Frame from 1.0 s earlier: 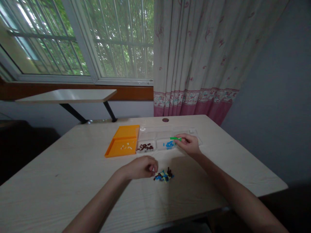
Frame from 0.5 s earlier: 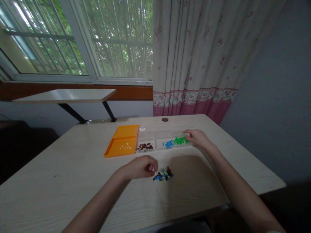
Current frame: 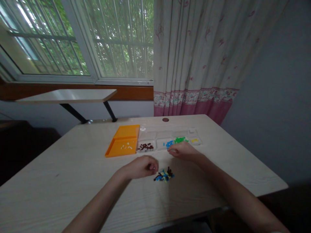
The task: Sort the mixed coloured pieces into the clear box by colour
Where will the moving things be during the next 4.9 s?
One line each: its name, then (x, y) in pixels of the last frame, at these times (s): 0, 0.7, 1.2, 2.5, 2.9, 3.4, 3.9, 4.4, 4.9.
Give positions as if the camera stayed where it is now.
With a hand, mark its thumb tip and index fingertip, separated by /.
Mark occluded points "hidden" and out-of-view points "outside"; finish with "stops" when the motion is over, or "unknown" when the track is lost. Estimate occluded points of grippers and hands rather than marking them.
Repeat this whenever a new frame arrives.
small white piece: (156, 172) (161, 155) (160, 154) (133, 141) hidden hidden hidden hidden hidden
small brown piece: hidden hidden hidden (164, 156) (162, 156) (161, 156) (150, 144) (145, 140) hidden
small brown piece: hidden hidden hidden hidden hidden hidden (169, 173) (167, 163) (165, 154)
left hand: (155, 173)/(157, 174) (160, 155)/(160, 156) (158, 155)/(159, 155) (136, 143)/(137, 142) (160, 158)/(161, 157) (158, 158)/(160, 158) (147, 147)/(148, 146) (143, 143)/(142, 143) (151, 148)/(152, 148)
right hand: (171, 152)/(169, 151) (163, 156)/(162, 154) (164, 157)/(163, 154) (167, 156)/(165, 155) (165, 156)/(164, 155) (165, 157)/(164, 154) (172, 173)/(168, 170) (172, 168)/(169, 166) (165, 156)/(165, 155)

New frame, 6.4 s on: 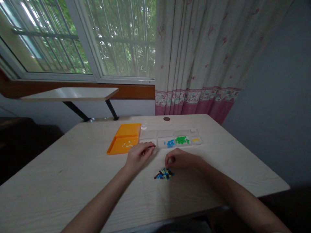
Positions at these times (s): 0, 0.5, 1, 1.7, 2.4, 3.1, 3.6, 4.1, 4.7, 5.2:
small brown piece: hidden hidden (163, 157) (160, 150) (151, 141) hidden hidden hidden hidden hidden
small blue piece: hidden hidden hidden hidden hidden (162, 157) (162, 154) (172, 139) (172, 137) hidden
small brown piece: hidden hidden hidden hidden hidden (169, 163) (169, 163) (169, 163) (166, 163) (163, 152)
left hand: (153, 149)/(153, 146) (146, 143)/(146, 141) (155, 152)/(157, 150) (158, 153)/(159, 151) (150, 145)/(149, 143) (161, 158)/(163, 158) (159, 155)/(161, 155) (165, 163)/(171, 159) (166, 165)/(167, 165) (161, 153)/(162, 153)
right hand: (168, 168)/(166, 166) (171, 166)/(167, 165) (164, 158)/(164, 159) (168, 164)/(167, 161) (176, 172)/(172, 171) (165, 156)/(165, 156) (165, 155)/(164, 154) (174, 141)/(173, 140) (174, 139)/(174, 139) (164, 152)/(164, 154)

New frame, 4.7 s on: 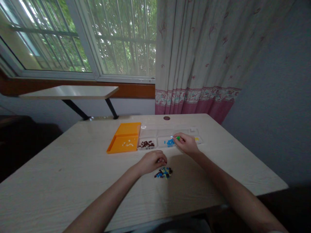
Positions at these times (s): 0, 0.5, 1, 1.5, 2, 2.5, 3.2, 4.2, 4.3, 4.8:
small brown piece: (166, 162) (163, 151) (163, 151) (158, 146) (152, 142) hidden hidden hidden hidden hidden
small brown piece: hidden hidden hidden hidden (170, 171) (170, 171) (164, 154) (151, 142) stops
left hand: (166, 164)/(167, 164) (161, 152)/(162, 152) (161, 152)/(162, 150) (156, 149)/(158, 147) (151, 144)/(152, 143) (147, 142)/(147, 139) (163, 156)/(162, 156) (149, 146)/(150, 143) stops
right hand: (174, 138)/(174, 138) (164, 151)/(164, 153) (164, 152)/(164, 154) (173, 174)/(171, 167) (173, 174)/(171, 169) (173, 172)/(170, 169) (165, 155)/(165, 154) (173, 182)/(172, 174) (173, 180)/(171, 173) (172, 178)/(169, 173)

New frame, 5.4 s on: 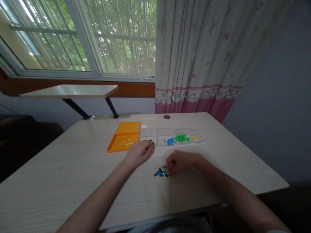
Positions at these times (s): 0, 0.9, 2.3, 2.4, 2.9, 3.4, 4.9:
small white piece: hidden (165, 163) (130, 140) (129, 139) hidden hidden hidden
left hand: (151, 148)/(153, 147) (163, 166)/(164, 164) (135, 140)/(134, 140) (128, 140)/(126, 140) (127, 138)/(127, 136) (160, 157)/(162, 155) (147, 141)/(145, 139)
right hand: (171, 175)/(168, 172) (168, 167)/(168, 164) (170, 166)/(168, 165) (170, 166)/(168, 164) (170, 164)/(167, 164) (165, 155)/(165, 155) (164, 162)/(164, 162)

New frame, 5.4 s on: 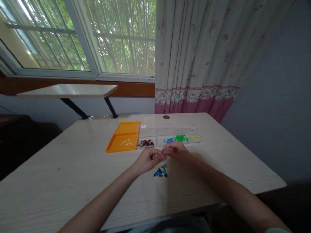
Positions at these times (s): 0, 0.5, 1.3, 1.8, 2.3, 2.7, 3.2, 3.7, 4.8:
small brown piece: (163, 153) (162, 152) (154, 145) hidden hidden hidden hidden hidden hidden
small blue piece: hidden hidden hidden hidden (162, 154) (161, 155) (166, 144) (172, 138) hidden
small brown piece: hidden hidden hidden hidden (155, 175) (155, 175) (155, 175) (155, 173) (174, 155)
left hand: (164, 157)/(164, 159) (162, 155)/(162, 153) (152, 148)/(154, 145) (147, 142)/(146, 139) (160, 156)/(162, 156) (159, 156)/(161, 156) (156, 173)/(151, 171) (154, 175)/(153, 176) (154, 156)/(157, 158)
right hand: (163, 153)/(162, 152) (163, 154)/(162, 152) (168, 165)/(165, 164) (169, 161)/(166, 161) (164, 156)/(163, 155) (163, 156)/(163, 154) (168, 146)/(168, 145) (173, 139)/(172, 138) (178, 156)/(176, 154)

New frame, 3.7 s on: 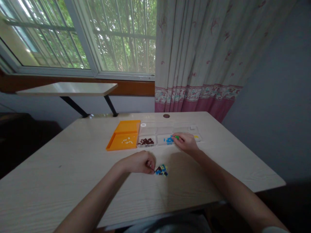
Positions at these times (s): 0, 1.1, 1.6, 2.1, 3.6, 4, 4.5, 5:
small brown piece: (155, 172) (174, 154) (163, 151) (163, 153) hidden hidden hidden hidden
small white piece: hidden hidden hidden hidden hidden (161, 152) (161, 153) (153, 144)
left hand: (154, 173)/(153, 174) (154, 154)/(157, 157) (159, 154)/(162, 153) (160, 154)/(162, 154) (143, 138)/(143, 136) (158, 153)/(161, 153) (159, 155)/(161, 155) (151, 145)/(152, 144)
right hand: (173, 138)/(172, 137) (178, 155)/(176, 153) (164, 152)/(164, 154) (163, 153)/(163, 155) (168, 160)/(166, 162) (163, 154)/(164, 156) (161, 155)/(163, 156) (163, 168)/(159, 164)

